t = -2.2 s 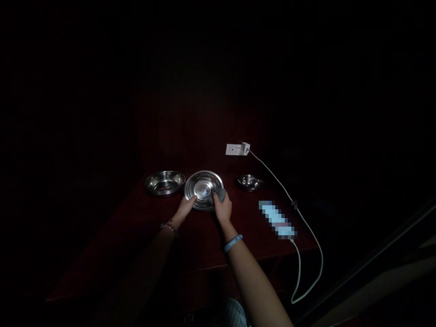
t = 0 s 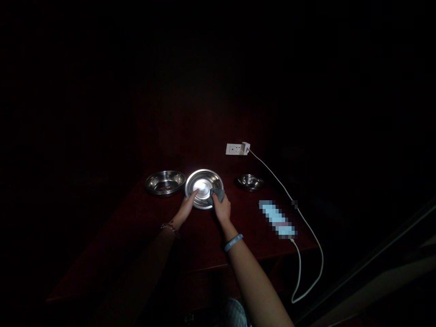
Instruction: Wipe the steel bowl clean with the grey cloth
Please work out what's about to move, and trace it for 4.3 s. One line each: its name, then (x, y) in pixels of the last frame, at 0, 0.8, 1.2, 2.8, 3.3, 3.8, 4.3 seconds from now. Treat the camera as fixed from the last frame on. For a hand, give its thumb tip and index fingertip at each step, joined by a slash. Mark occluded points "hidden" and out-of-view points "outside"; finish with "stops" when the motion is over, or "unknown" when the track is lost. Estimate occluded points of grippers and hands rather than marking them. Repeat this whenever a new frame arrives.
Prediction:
right hand: (214, 194)/(214, 193) (216, 193)/(216, 193) (217, 193)/(217, 192) (219, 190)/(220, 192) stops

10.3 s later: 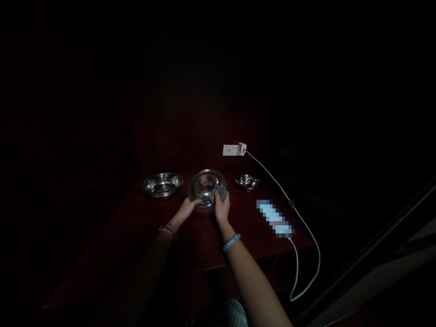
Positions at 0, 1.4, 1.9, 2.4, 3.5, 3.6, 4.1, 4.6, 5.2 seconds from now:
left hand: (202, 199)/(203, 193) (196, 190)/(192, 181) (202, 198)/(200, 189) (198, 197)/(199, 191) (201, 195)/(198, 185) (202, 195)/(200, 186) (205, 196)/(203, 188) (203, 199)/(203, 191) (202, 199)/(203, 192)

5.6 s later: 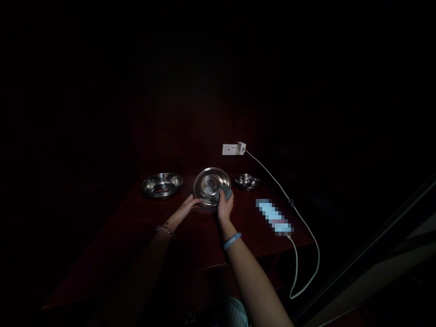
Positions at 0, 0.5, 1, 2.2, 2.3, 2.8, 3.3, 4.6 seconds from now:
left hand: (202, 198)/(202, 193) (200, 197)/(202, 194) (194, 187)/(202, 192) stops

